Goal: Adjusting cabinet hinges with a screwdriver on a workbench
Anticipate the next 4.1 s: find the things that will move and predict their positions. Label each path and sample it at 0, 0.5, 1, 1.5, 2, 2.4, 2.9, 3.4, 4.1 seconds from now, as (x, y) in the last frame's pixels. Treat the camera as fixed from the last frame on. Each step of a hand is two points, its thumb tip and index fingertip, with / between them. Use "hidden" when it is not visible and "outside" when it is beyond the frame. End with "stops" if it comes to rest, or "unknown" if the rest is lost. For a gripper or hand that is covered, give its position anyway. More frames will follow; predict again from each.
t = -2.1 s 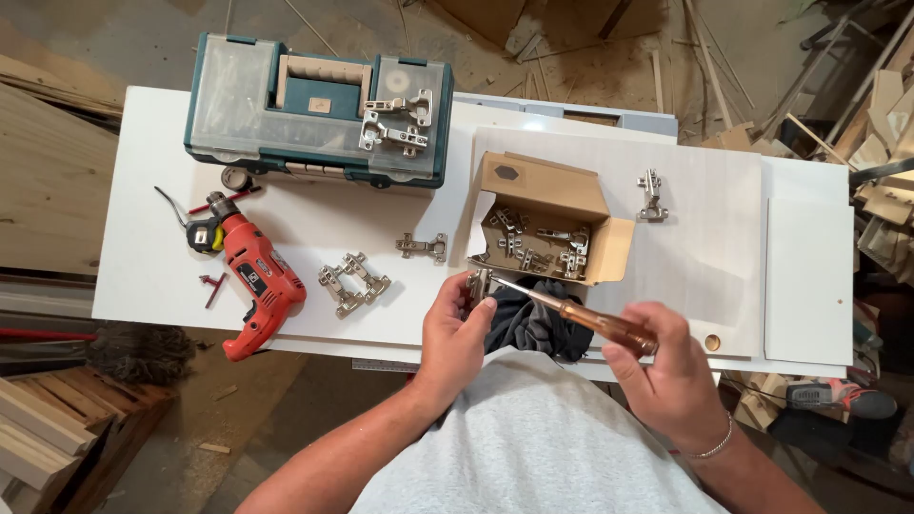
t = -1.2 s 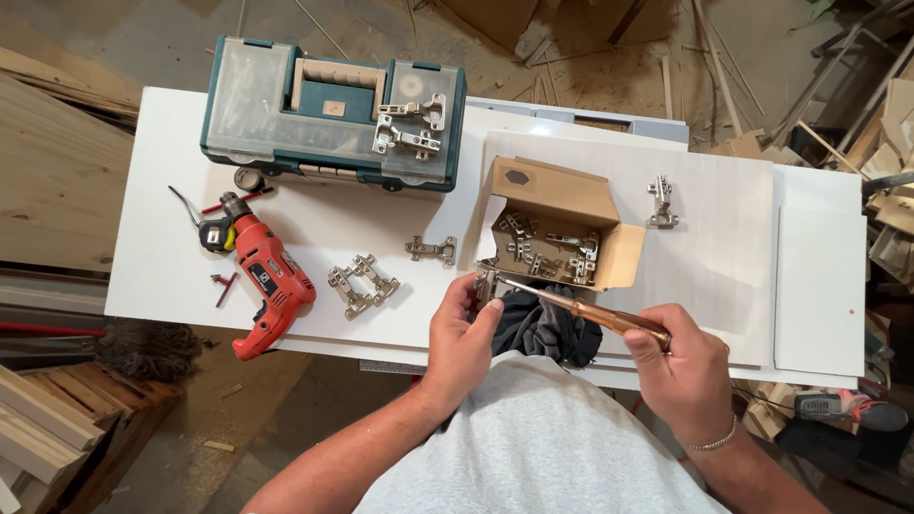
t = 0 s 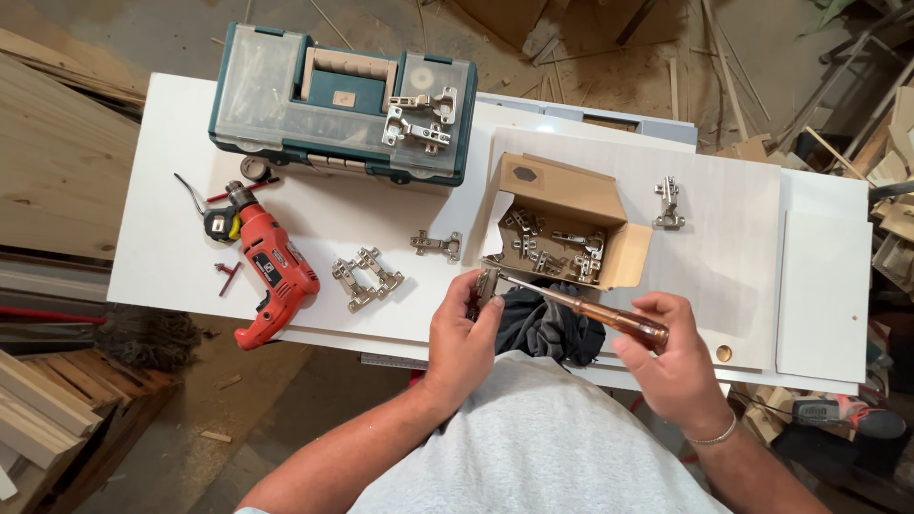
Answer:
wooden-handled screwdriver: (587, 308) (583, 308) (576, 309) (572, 328) (571, 317) (578, 313) (582, 313) (584, 312) (562, 323)
metal cabinet hinge: (486, 284) (487, 295) (483, 294) (492, 302) (491, 289) (474, 297) (480, 290) stops
left hand: (496, 300)/(488, 274) (495, 306)/(489, 285) (490, 307)/(488, 285) (499, 317)/(498, 291) (504, 301)/(500, 291) (450, 262)/(497, 263) (458, 266)/(492, 253) (468, 268)/(500, 259) (465, 271)/(506, 267)
right hand: (620, 339)/(641, 305) (626, 324)/(629, 319) (616, 323)/(613, 330) (591, 355)/(584, 322) (594, 341)/(597, 321) (610, 341)/(613, 320) (619, 332)/(619, 316) (621, 324)/(617, 313) (601, 347)/(598, 330)

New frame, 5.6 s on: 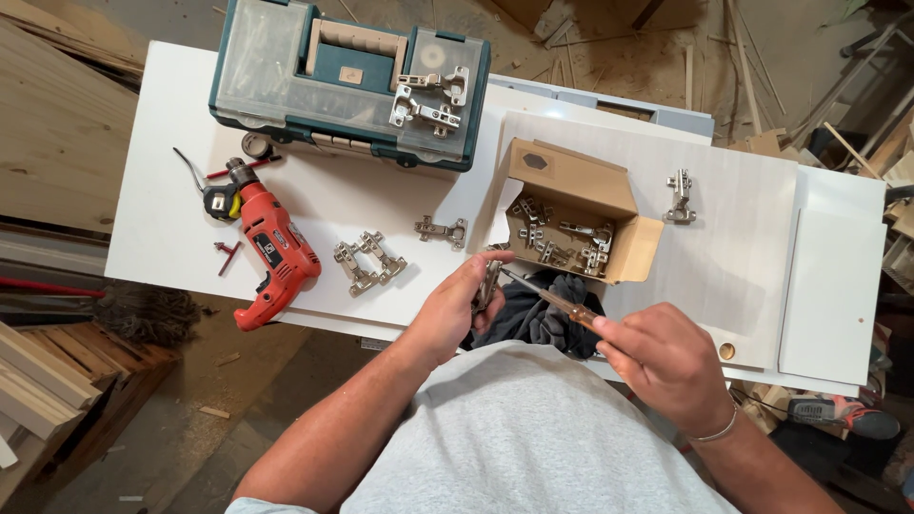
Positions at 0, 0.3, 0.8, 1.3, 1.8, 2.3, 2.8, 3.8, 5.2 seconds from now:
wooden-handled screwdriver: (573, 310) (576, 318) (565, 307) (551, 309) (554, 310) (554, 310) hidden hidden hidden
metal cabinet hinge: (487, 286) (496, 286) (482, 287) (459, 296) (482, 321) (460, 294) (502, 271) (483, 277) (391, 320)
metal cabinet hinge: (680, 197) (680, 197) (680, 197) (680, 197) (686, 192) (689, 208) (546, 251) (510, 272) (393, 313)
metal cabinet hinge: (441, 230) (441, 230) (441, 230) (441, 230) (441, 230) (441, 230) (441, 230) (441, 230) (453, 290)
left hand: (479, 257)/(515, 259) (493, 276)/(516, 260) (463, 256)/(491, 242) (446, 261)/(453, 263) (480, 307)/(486, 299) (448, 265)/(476, 263) (474, 230)/(526, 218) (420, 239)/(508, 232) (321, 301)/(402, 268)
right hand: (601, 341)/(597, 323) (597, 347)/(594, 325) (587, 335)/(580, 302) (561, 332)/(564, 313) (652, 212)/(686, 205) (684, 219)/(682, 218) (544, 271)/(542, 260) (536, 291)/(530, 279) (446, 287)/(454, 282)

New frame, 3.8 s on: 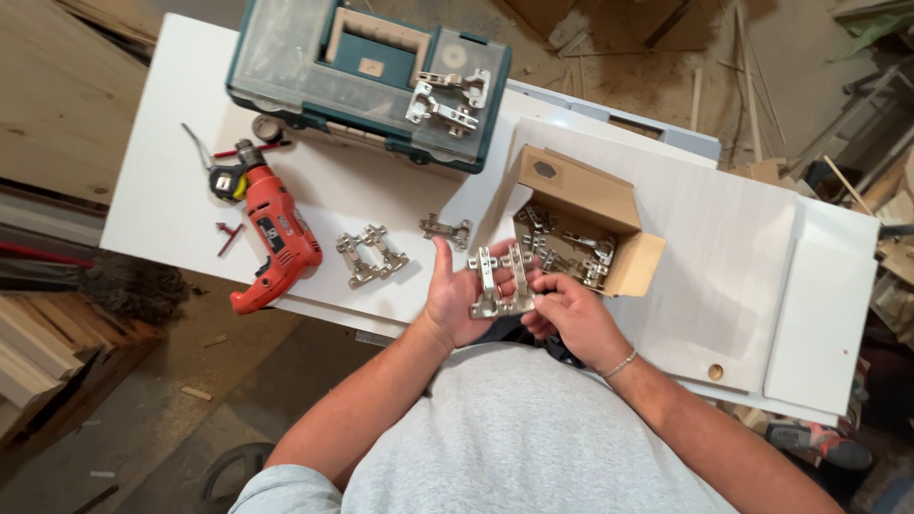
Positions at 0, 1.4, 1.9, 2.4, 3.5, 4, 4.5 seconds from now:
metal cabinet hinge: (487, 281) (389, 316) (439, 298) (463, 300) (463, 303) (440, 306) (372, 331)
metal cabinet hinge: (518, 278) (401, 309) (461, 291) (489, 292) (490, 294) (462, 297) (385, 314)
metal cabinet hinge: (446, 230) (455, 291) (502, 290) (528, 289) (522, 289) (504, 285) (442, 264)
left hand: (427, 237)/(516, 239) (323, 290)/(406, 265) (383, 268)/(463, 259) (409, 260)/(488, 255) (402, 266)/(483, 255) (376, 275)/(457, 257) (304, 318)/(381, 277)
right hand: (536, 300)/(531, 287) (447, 287)/(456, 283) (504, 291)/(504, 281) (532, 286)/(540, 280) (529, 288)/(538, 281) (511, 284)/(513, 277) (439, 263)/(444, 250)

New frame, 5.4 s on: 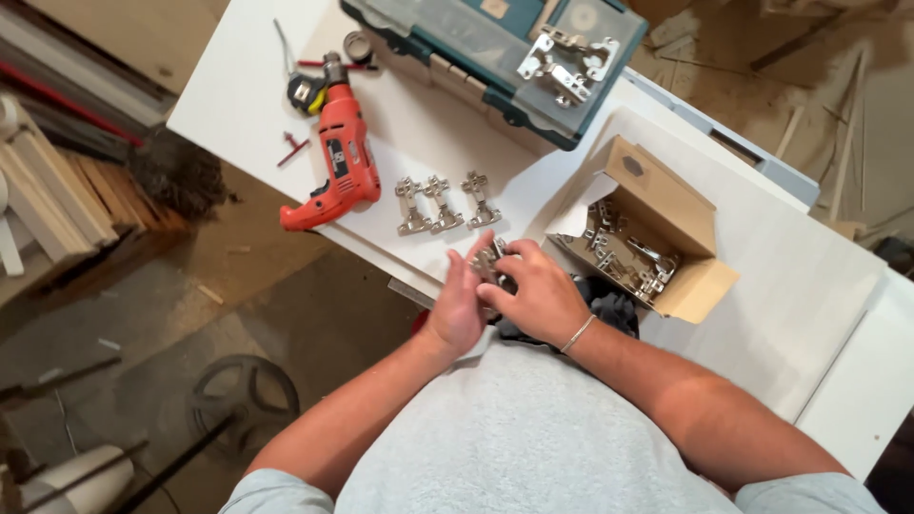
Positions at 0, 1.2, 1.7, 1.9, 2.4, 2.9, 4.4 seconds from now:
metal cabinet hinge: (484, 267) (752, 285) (751, 299) stops
metal cabinet hinge: (500, 254) (783, 284) (783, 293) stops
metal cabinet hinge: (653, 281) (653, 281) (653, 281) (650, 281) (643, 281) (657, 284) (658, 327)
left hand: (446, 253)/(492, 234) (617, 316)/(609, 291) (665, 330)/(651, 300) (650, 322)/(640, 296) (636, 274)/(650, 270) (652, 287)/(653, 281) (659, 342)/(636, 329)
right hand: (478, 289)/(496, 274) (740, 290)/(756, 297) (719, 330)/(734, 331) (682, 356)/(690, 358) (646, 341)/(644, 343) (669, 342)/(670, 332) (655, 348)/(682, 296)

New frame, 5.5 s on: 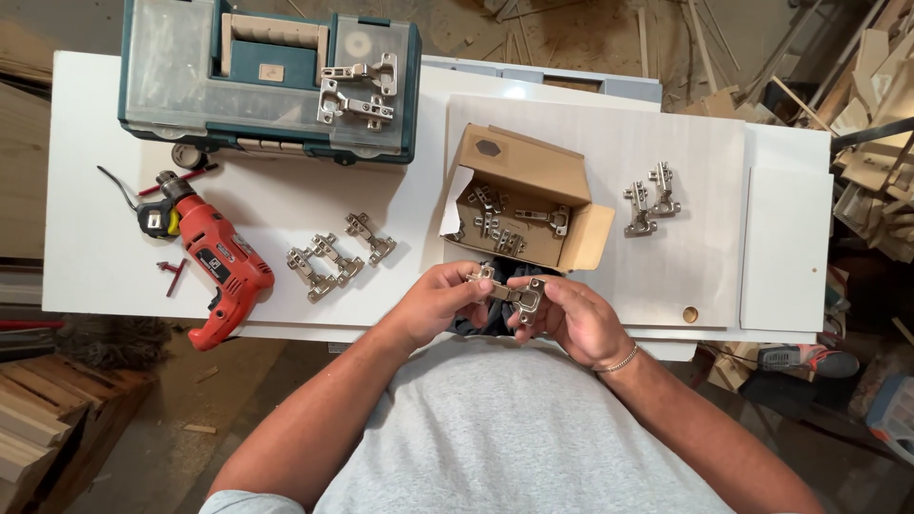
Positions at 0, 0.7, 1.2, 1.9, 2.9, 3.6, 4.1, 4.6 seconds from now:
metal cabinet hinge: (507, 293) (510, 293) (504, 290) (502, 286) (503, 282) (263, 97) (255, 99) (255, 99)
left hand: (489, 285)/(484, 297) (489, 278)/(496, 301) (490, 281)/(491, 297) (479, 274)/(495, 294) (471, 275)/(484, 288) (228, 92)/(200, 76) (373, 223)/(368, 215) (403, 278)/(403, 270)
right hand: (551, 286)/(511, 281) (545, 285)/(521, 287) (533, 283)/(516, 277) (518, 300)/(521, 283) (527, 303)/(540, 289) (527, 307)/(523, 296) (541, 229)/(535, 218) (531, 224)/(548, 214)

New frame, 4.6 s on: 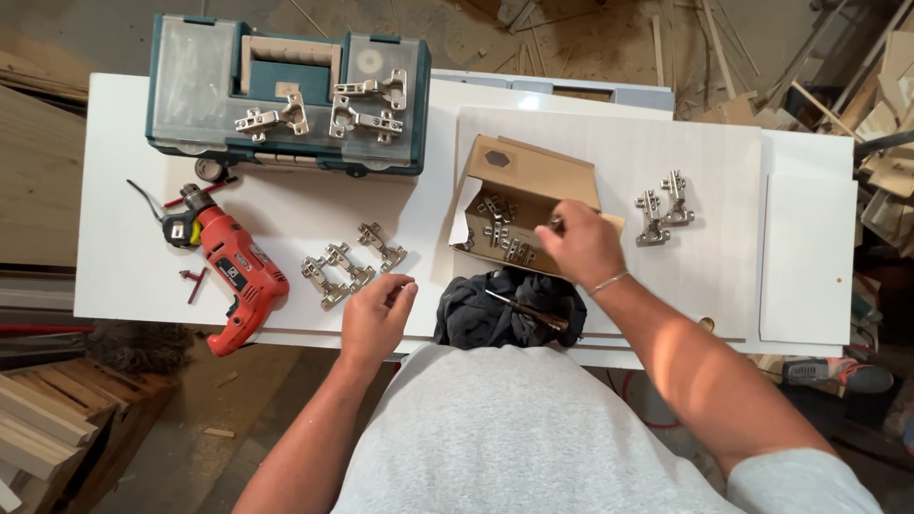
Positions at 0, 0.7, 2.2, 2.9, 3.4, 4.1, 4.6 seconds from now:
wooden-handled screwdriver: (528, 311) (528, 311) (611, 303) (623, 288) (647, 294) stops
metal cabinet hinge: (556, 226) (553, 260) (464, 284) (463, 279) (476, 289) (468, 292) (469, 311)
dark crumpled cloth: (508, 310) (508, 310) (508, 310) (508, 310) (508, 310) (524, 323) (541, 359)
left hand: (412, 288)/(411, 280) (530, 270)/(538, 283) (461, 289)/(478, 290) (460, 299)/(472, 298) (472, 298)/(475, 305) (471, 306)/(472, 309) (473, 324)/(475, 320)
right hand: (539, 235)/(556, 225) (579, 255)/(566, 264) (627, 310)/(622, 296) (640, 298)/(644, 280) (572, 314)/(580, 316) (575, 324)/(580, 324) (614, 295)/(610, 301)

